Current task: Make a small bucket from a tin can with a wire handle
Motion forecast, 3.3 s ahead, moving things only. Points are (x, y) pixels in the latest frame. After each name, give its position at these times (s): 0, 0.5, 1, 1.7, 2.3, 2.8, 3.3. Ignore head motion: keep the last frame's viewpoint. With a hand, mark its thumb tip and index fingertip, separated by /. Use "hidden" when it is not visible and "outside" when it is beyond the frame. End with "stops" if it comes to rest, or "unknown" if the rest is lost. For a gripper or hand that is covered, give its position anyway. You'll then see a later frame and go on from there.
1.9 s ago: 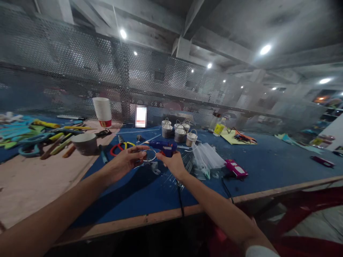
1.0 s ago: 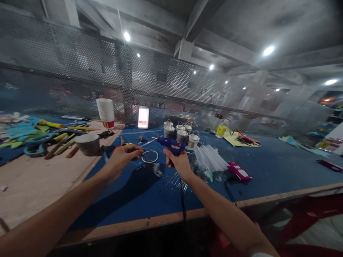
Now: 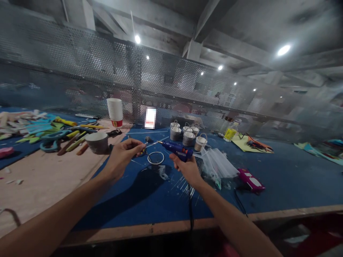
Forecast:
right hand: (170, 154)/(175, 164) (169, 156)/(174, 164) (170, 156)/(174, 157) (170, 156)/(175, 158) (170, 155)/(173, 156) stops

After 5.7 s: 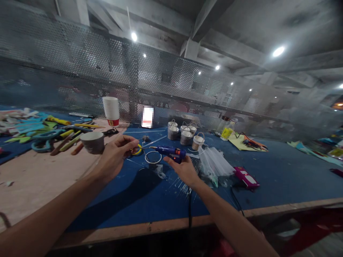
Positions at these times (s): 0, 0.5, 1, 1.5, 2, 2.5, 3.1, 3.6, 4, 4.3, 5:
blue hot glue gun: (172, 153) (169, 156) (189, 155) (189, 169) stops
small gray cup bucket: (93, 142) (93, 142) (93, 142) (93, 142) (93, 142) (93, 142) (93, 142) (94, 141) (126, 154) (135, 163) (137, 167)
thin white wire handle: (143, 146) (144, 146) (145, 146) (148, 147) (140, 148) (134, 149) (136, 147) (131, 147) (129, 148) (145, 155) (150, 156)
left hand: (140, 142)/(136, 142) (138, 143)/(135, 142) (137, 143)/(135, 143) (140, 149)/(138, 149) (136, 152)/(133, 151) (131, 151)/(127, 151) (100, 143)/(89, 134) (102, 145)/(94, 135) (126, 165)/(124, 147) (135, 172)/(134, 155) (136, 174)/(136, 156)
right hand: (165, 157)/(168, 158) (162, 161)/(167, 165) (185, 155)/(189, 164) (184, 153)/(186, 152) (141, 158)/(137, 156) (134, 158)/(131, 157) (139, 141)/(140, 143) (131, 135)/(134, 139) (132, 138)/(135, 142) (148, 144)/(150, 147) (153, 148)/(154, 148)

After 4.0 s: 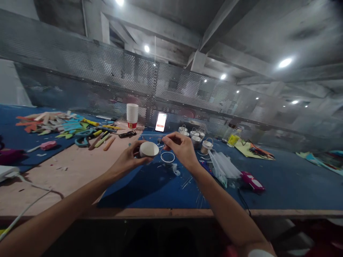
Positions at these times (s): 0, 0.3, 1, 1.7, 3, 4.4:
small gray cup bucket: (148, 152) (155, 160) (156, 164) (153, 163) (148, 160) (153, 161)
thin white wire handle: (160, 145) (170, 152) (172, 154) hidden hidden (160, 149)
left hand: (153, 160)/(150, 145) (159, 166)/(156, 152) (159, 168)/(157, 154) (158, 166)/(154, 153) unknown
right hand: (163, 137)/(164, 141) (173, 143)/(173, 146) (175, 147)/(174, 148) (196, 147)/(195, 149) (197, 150)/(198, 152) (163, 147)/(162, 147)

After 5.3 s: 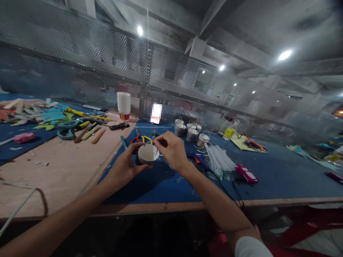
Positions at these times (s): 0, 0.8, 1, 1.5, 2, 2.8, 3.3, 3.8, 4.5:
right hand: (156, 141)/(155, 143) (156, 145)/(154, 143) (156, 145)/(153, 143) (156, 143)/(153, 142) (156, 144)/(153, 143) (154, 146)/(153, 143) (154, 146)/(153, 142) (156, 144)/(153, 141) (156, 149)/(154, 147)

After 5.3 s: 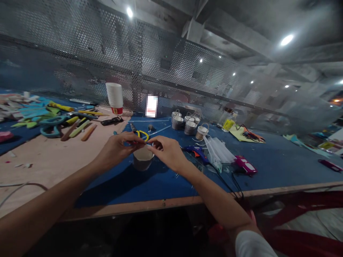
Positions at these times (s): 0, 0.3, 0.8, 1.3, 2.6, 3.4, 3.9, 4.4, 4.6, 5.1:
thin white wire handle: (146, 143) (147, 144) (146, 143) (147, 143) (141, 150) (135, 153) stops
bag of translucent plastic strips: (219, 152) (219, 152) (219, 152) (219, 152) (219, 152) (219, 152) (214, 149) (233, 143) (239, 141) (234, 141)
left hand: (143, 144)/(144, 144) (143, 143)/(145, 143) (141, 142)/(144, 143) (141, 142)/(144, 142) (142, 165)/(134, 153) (142, 166)/(129, 153) unknown
right hand: (148, 148)/(147, 143) (150, 148)/(146, 144) (151, 148)/(146, 145) (148, 145)/(145, 142) (193, 180)/(189, 175) (216, 171)/(212, 168) (215, 152)/(215, 153) (252, 139)/(243, 144) (263, 139)/(251, 143) (254, 143)/(246, 145)

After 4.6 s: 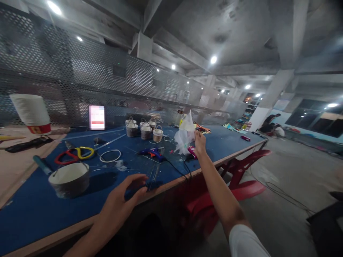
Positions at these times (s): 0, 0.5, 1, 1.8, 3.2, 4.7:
bag of translucent plastic strips: (185, 135) (181, 136) (183, 143) stops
clear plastic strip: hidden (183, 152) (171, 154) (144, 168) (120, 163) (95, 194)
left hand: (146, 187)/(147, 177) (184, 154)/(182, 151) (168, 145)/(166, 151) (134, 170)/(133, 167) unknown
right hand: (196, 129)/(192, 134) (191, 134)/(189, 137) (190, 124)/(189, 124) (153, 162)/(158, 161) (121, 159)/(124, 165) (120, 185)/(119, 183)

